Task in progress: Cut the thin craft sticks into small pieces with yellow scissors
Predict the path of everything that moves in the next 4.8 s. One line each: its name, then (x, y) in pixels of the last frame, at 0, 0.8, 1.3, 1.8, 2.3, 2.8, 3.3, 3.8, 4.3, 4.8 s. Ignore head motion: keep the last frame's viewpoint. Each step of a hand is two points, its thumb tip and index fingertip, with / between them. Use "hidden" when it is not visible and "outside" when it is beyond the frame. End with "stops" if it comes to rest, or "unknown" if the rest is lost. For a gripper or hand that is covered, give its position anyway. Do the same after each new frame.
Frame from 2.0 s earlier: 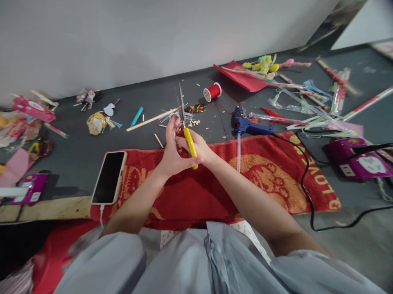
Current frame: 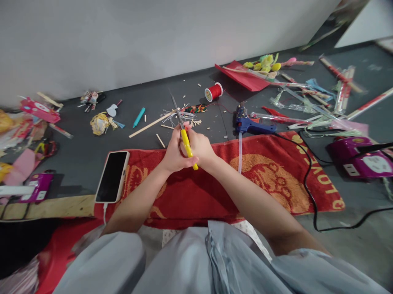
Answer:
short wooden craft stick piece: (168, 127) (168, 125) (168, 125) (167, 126) (166, 126) (166, 126) (166, 126) (161, 121) (168, 124) (169, 125)
left hand: (194, 164)/(188, 125) (176, 138)/(176, 123) (169, 128)/(166, 124) (163, 126)/(165, 127) (163, 126)/(167, 125) (165, 125)/(168, 127) (165, 124)/(166, 129) (159, 122)/(165, 129) (167, 126)/(170, 130) (168, 127)/(170, 130)
right hand: (180, 141)/(183, 138) (187, 136)/(194, 127) (182, 139)/(190, 128) (174, 141)/(185, 127) (173, 142)/(187, 132) (178, 140)/(188, 132) (181, 141)/(189, 135) (177, 141)/(188, 140) (176, 142)/(190, 134) (178, 141)/(189, 136)

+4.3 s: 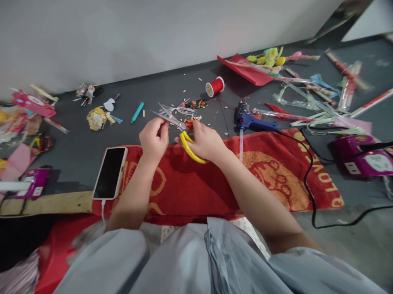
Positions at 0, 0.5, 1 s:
right hand: (175, 138)/(190, 130) (177, 137)/(189, 132) (181, 139)/(188, 138)

